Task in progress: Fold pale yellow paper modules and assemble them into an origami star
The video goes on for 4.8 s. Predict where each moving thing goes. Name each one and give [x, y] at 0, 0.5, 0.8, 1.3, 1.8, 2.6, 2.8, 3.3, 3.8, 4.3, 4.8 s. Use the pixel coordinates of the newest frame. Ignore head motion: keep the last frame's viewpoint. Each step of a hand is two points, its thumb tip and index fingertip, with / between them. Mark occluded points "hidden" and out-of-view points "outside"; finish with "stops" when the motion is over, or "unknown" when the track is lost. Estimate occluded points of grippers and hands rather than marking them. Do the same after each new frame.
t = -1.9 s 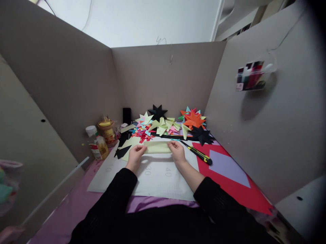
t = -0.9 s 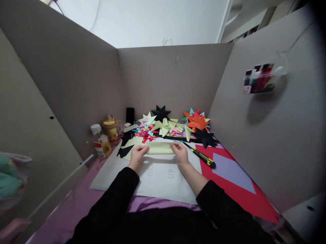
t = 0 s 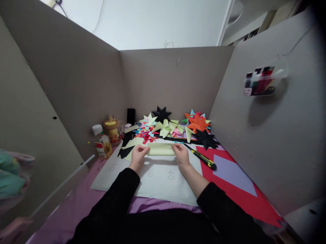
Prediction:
pale yellow paper sheet: [161, 150] [162, 150] [160, 154] [159, 157] [161, 157] [159, 157] [162, 159] [160, 157] [164, 158] stops
stack of colored paper sheets: [170, 138] [170, 138] [170, 138] [170, 138] [170, 138] [170, 138] [170, 138] [170, 138] [170, 138] [170, 138] [176, 129]
left hand: [149, 148]/[145, 150] [150, 148]/[145, 150] [151, 151]/[149, 149] [149, 157]/[148, 157] [150, 157]/[153, 155] [156, 160]/[157, 159] [155, 165]/[158, 156] [154, 166]/[156, 155] [150, 171]/[149, 172] [169, 146]/[171, 147] [177, 133]/[174, 129]
right hand: [173, 146]/[173, 146] [174, 145]/[172, 146] [171, 149]/[172, 152] [171, 152]/[170, 155] [171, 154]/[168, 154] [158, 166]/[156, 167] [173, 166]/[172, 167] [156, 175]/[155, 162] [170, 173]/[172, 166] [185, 141]/[181, 140] [186, 132]/[182, 133]

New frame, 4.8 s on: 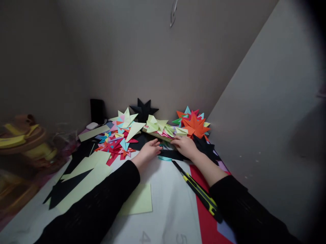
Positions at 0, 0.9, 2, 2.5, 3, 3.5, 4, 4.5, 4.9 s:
left hand: [163, 148]/[159, 139] [160, 145]/[156, 138] [160, 147]/[159, 141] [160, 147]/[159, 141] [159, 146]/[156, 144] stops
right hand: [176, 144]/[171, 144] [175, 142]/[179, 140] [173, 142]/[172, 145] [173, 143]/[172, 145] [173, 142]/[172, 145] [173, 143]/[172, 145] [173, 143]/[172, 145] [173, 143]/[172, 145] [170, 147]/[170, 148]

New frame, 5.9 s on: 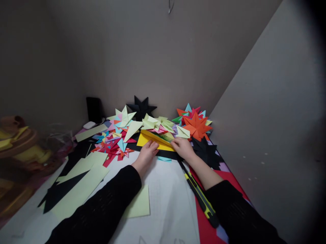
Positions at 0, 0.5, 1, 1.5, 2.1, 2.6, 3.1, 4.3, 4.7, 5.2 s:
stack of colored paper sheets: [158, 140] [159, 141] [159, 143] [164, 144] [164, 144] [164, 144] [160, 144] stops
large bright yellow paper sheet: hidden hidden hidden hidden hidden hidden outside [138, 62] [152, 89] hidden
left hand: [158, 143]/[156, 139] [159, 146]/[156, 145] stops
right hand: [172, 142]/[171, 145] [172, 144]/[170, 146] [169, 148]/[169, 147] [187, 124]/[185, 124] [186, 119]/[185, 121] [195, 120]/[190, 114] [165, 150]/[164, 148] unknown

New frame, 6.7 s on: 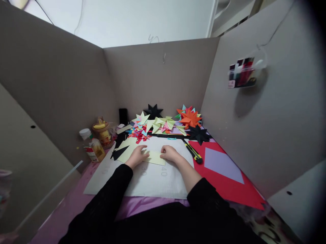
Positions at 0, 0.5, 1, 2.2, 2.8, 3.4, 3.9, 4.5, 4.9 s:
left hand: [148, 154]/[147, 147] [153, 166]/[152, 150] [150, 160]/[148, 148] [144, 159]/[150, 156] [139, 154]/[143, 149] [148, 172]/[154, 166] [151, 171]/[155, 168] [133, 184]/[134, 171] [127, 182]/[132, 172]
right hand: [161, 157]/[162, 153] [159, 163]/[159, 154] [161, 156]/[157, 149] [155, 163]/[152, 164] [160, 163]/[159, 164] [160, 165]/[157, 166] stops

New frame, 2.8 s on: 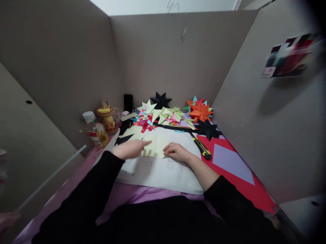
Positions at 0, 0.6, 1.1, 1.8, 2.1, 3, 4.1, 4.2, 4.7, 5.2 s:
left hand: [145, 143]/[149, 139] [153, 162]/[159, 157] [156, 162]/[160, 159] [137, 172]/[138, 159] [131, 170]/[135, 161] [130, 167]/[126, 172] [118, 164]/[119, 161] [145, 169]/[148, 165] [156, 164]/[157, 163] [161, 167]/[161, 168]
right hand: [166, 154]/[164, 155] [165, 156]/[162, 157] [165, 156]/[164, 158] [166, 156]/[164, 158] [166, 156]/[165, 158] [166, 157]/[165, 158] [165, 156]/[164, 158] [165, 157]/[163, 159] [164, 152]/[164, 153] [161, 144]/[160, 146]

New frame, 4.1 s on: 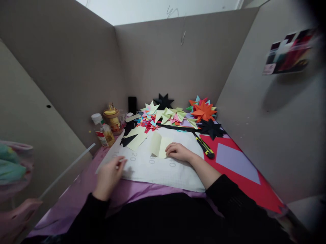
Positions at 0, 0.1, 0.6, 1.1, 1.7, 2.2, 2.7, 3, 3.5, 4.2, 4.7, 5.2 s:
left hand: [123, 161]/[124, 158] [148, 166]/[151, 163] [159, 162]/[159, 162] [164, 165]/[164, 165] [163, 161]/[163, 157] [164, 161]/[163, 160] [163, 162]/[163, 162] [164, 162]/[163, 163] [161, 162]/[163, 161] [161, 162]/[163, 162] [161, 167]/[163, 165] [149, 153]/[155, 153]
right hand: [167, 155]/[166, 157] [167, 156]/[166, 157] [167, 150]/[167, 152] [163, 143]/[163, 145] [163, 144]/[163, 146] [162, 144]/[164, 145] [163, 144]/[164, 146] [162, 144]/[164, 145] [163, 143]/[163, 143] [176, 144]/[170, 141] [169, 152]/[162, 151] [168, 157]/[162, 160]

